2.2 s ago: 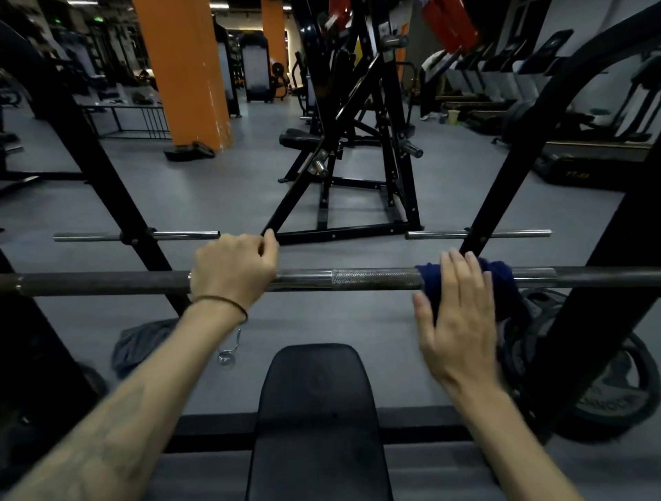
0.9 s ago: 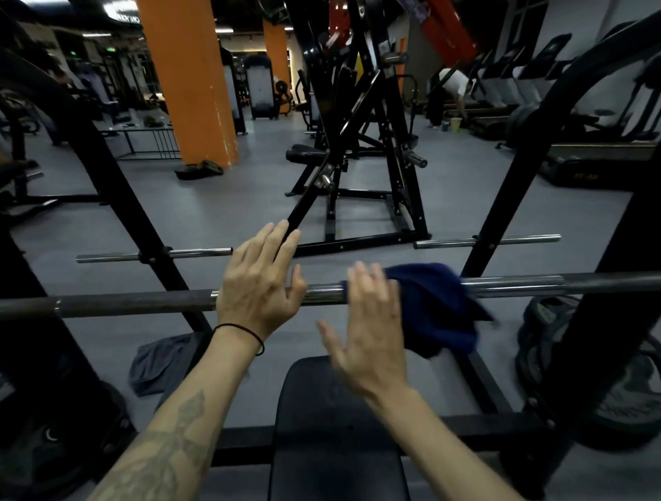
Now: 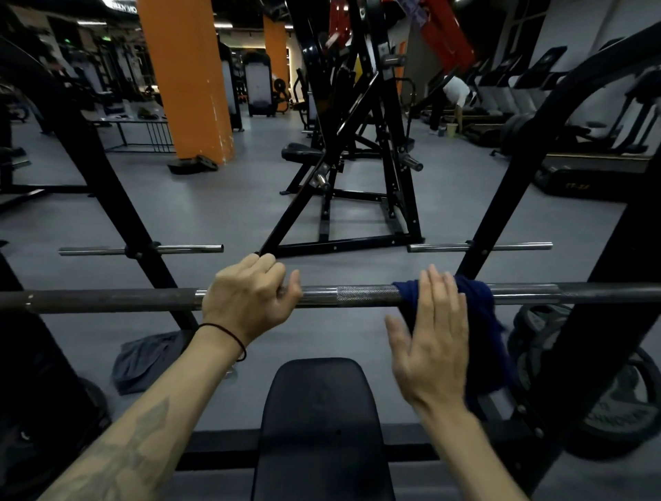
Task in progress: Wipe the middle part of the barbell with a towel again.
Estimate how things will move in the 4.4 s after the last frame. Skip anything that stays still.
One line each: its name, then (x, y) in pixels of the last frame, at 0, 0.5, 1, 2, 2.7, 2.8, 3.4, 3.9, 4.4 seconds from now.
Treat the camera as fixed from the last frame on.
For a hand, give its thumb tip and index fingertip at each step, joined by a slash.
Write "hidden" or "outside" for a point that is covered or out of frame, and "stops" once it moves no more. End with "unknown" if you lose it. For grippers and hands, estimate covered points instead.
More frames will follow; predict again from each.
dark blue towel: (465, 325) (414, 328) (352, 320) (374, 312) (341, 314) (355, 329) (348, 333) (333, 317) (325, 307)
steel barbell: (370, 295) (368, 295) (371, 296) (370, 298) (369, 296) (369, 297) (369, 297) (375, 298) (384, 297)
left hand: (290, 265)/(269, 288) (298, 266)/(273, 294) (271, 255)/(261, 285) (279, 259)/(268, 290) (298, 260)/(277, 284) (296, 270)/(277, 301) (226, 260)/(203, 293) (222, 269)/(205, 301) (228, 278)/(208, 300)
right hand: (397, 307)/(432, 273) (407, 312)/(424, 267) (352, 330)/(365, 279) (287, 327)/(314, 277) (295, 331)/(313, 280) (355, 325)/(364, 277) (342, 328)/(357, 276) (318, 344)/(321, 290) (283, 338)/(297, 283)

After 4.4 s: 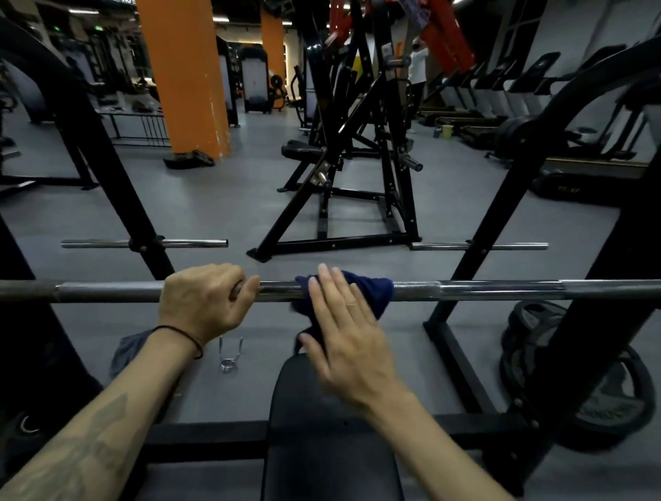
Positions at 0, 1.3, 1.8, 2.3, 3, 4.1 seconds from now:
dark blue towel: (346, 300) (328, 305) (472, 290) (402, 299) (397, 298) (399, 278)
steel barbell: (403, 290) (409, 297) (375, 310) (382, 298) (386, 296) (405, 281)
right hand: (305, 329)/(320, 276) (264, 327)/(288, 274) (384, 313)/(417, 278) (382, 320)/(392, 281) (376, 312)/(398, 272) (310, 279)/(344, 273)

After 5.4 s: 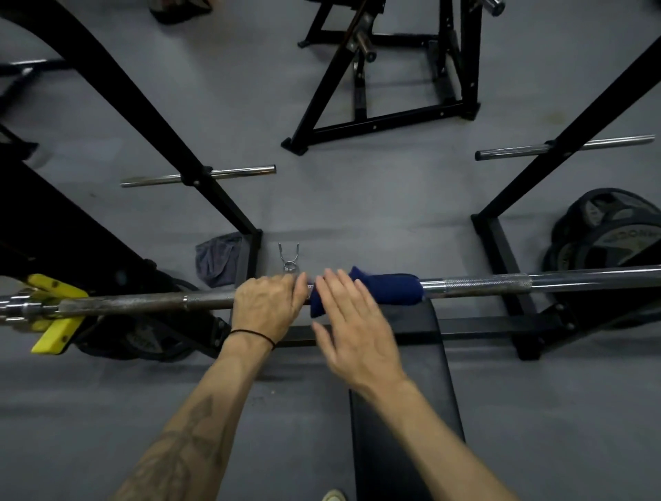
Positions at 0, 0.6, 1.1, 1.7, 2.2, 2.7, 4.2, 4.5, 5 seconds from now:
dark blue towel: (370, 290) (343, 295) (349, 295) (344, 296) (340, 291) (344, 305) (377, 334) (474, 314) (391, 309)
left hand: (300, 273)/(284, 300) (291, 283)/(287, 294) (292, 274)/(282, 294) (291, 272)/(282, 293) (286, 271)/(281, 293) (286, 274)/(283, 294) (285, 271)/(274, 292) (249, 277)/(246, 298) (249, 292)/(249, 283)
right hand: (315, 319)/(325, 275) (329, 322)/(341, 276) (300, 329)/(316, 285) (308, 321)/(322, 278) (320, 310)/(335, 270) (326, 323)/(336, 282) (349, 289)/(361, 281) (415, 273)/(421, 284) (395, 292)/(406, 274)

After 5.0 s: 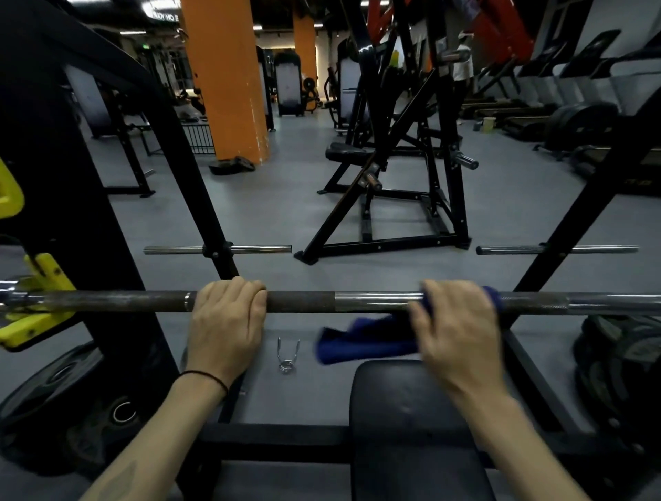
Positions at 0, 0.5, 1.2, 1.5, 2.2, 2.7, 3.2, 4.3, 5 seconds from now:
dark blue towel: (413, 329) (327, 356) (417, 376) (471, 334) (348, 349) (465, 362) (418, 328) (361, 380) (393, 360)
left hand: (259, 288)/(258, 291) (267, 294)/(261, 265) (267, 294)/(261, 262) (267, 293)/(260, 260) (266, 289)/(257, 258) (267, 293)/(256, 270) (268, 296)/(255, 263) (268, 297)/(251, 260) (269, 294)/(250, 259)
right hand: (418, 299)/(428, 291) (299, 325)/(313, 279) (346, 322)/(356, 283) (404, 312)/(406, 274) (313, 326)/(308, 271) (337, 321)/(369, 270) (404, 331)/(420, 278) (321, 331)/(319, 276) (295, 320)/(330, 272)

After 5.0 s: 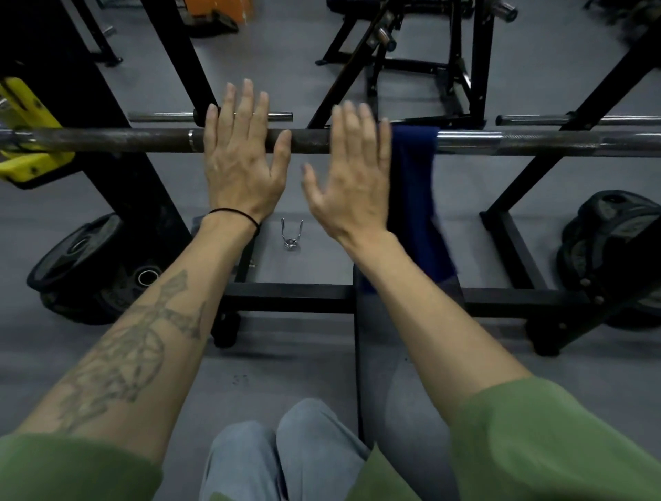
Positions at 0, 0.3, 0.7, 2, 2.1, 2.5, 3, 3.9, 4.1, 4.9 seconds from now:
dark blue towel: (408, 201) (374, 181) (415, 192) (381, 188) (376, 200) (381, 175) (378, 200) (378, 193) (381, 178) (382, 175)
right hand: (310, 161)/(347, 107) (363, 158)/(386, 106) (300, 159)/(332, 111) (323, 166)/(342, 110) (323, 166)/(342, 112) (323, 167)/(342, 111) (323, 167)/(342, 112) (323, 168)/(340, 111) (323, 168)/(338, 110) (290, 155)/(314, 108)

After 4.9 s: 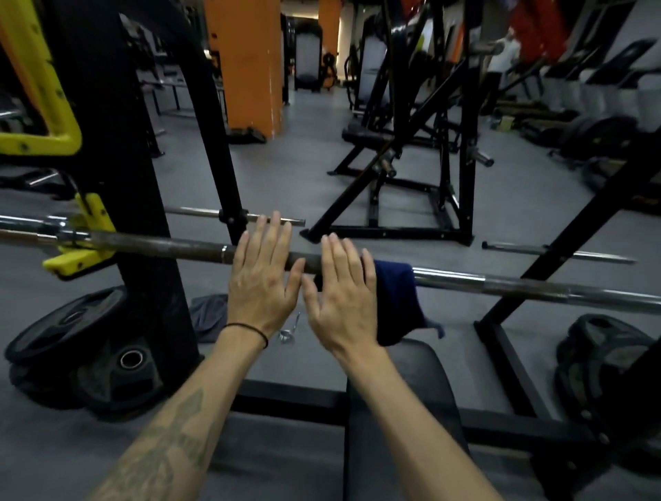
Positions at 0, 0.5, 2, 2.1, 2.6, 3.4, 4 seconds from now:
dark blue towel: (384, 300) (431, 305) (308, 295) (347, 333) (293, 287) (352, 314) (336, 310)
left hand: (299, 257)/(283, 221) (302, 263)/(283, 224) (271, 258)/(261, 253) (276, 264)/(265, 254) (262, 254)/(260, 223) (259, 249)/(254, 239) (257, 231)/(242, 255)
right hand: (306, 274)/(330, 238) (335, 258)/(363, 236) (294, 275)/(308, 238) (333, 278)/(347, 245) (297, 265)/(308, 244) (379, 265)/(387, 261) (363, 263)/(378, 271)

